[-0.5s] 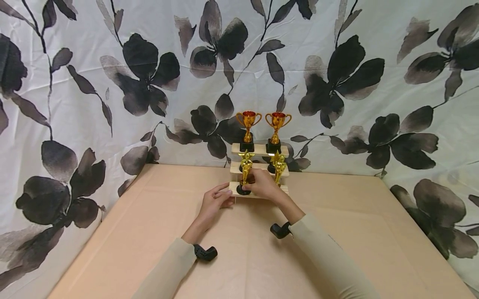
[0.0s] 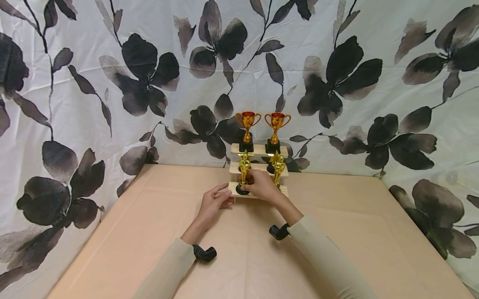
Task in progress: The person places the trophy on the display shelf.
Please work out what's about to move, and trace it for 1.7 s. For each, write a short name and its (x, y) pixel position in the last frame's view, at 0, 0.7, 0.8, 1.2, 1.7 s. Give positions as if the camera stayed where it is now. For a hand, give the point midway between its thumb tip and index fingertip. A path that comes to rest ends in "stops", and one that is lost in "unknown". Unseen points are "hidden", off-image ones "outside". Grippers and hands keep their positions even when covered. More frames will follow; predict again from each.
right hand: (246, 184) (253, 184) (255, 188) (266, 201) (288, 203)

